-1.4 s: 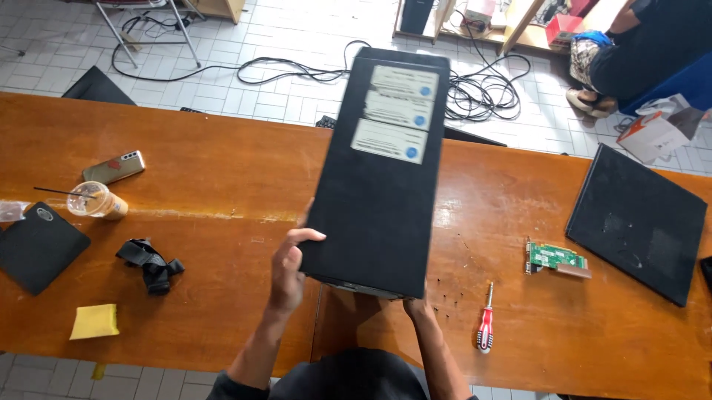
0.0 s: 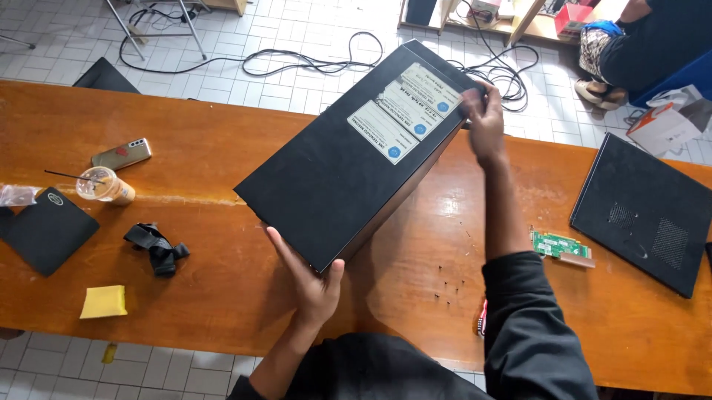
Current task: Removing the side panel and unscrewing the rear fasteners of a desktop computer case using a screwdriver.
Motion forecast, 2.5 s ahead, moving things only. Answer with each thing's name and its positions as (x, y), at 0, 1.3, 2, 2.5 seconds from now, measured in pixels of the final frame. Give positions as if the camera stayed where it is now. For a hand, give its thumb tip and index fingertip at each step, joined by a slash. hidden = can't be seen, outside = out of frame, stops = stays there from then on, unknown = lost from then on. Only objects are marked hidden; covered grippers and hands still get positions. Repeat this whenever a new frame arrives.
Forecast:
black desktop computer case: (362, 161) (334, 144) (329, 157) (324, 163)
left hand: (344, 257)/(273, 228) (262, 138)/(188, 133) (240, 96)/(197, 71) (222, 139)/(186, 137)
right hand: (463, 93)/(474, 84) (468, 133)/(459, 114) (435, 190)/(448, 181) (460, 159)/(454, 148)

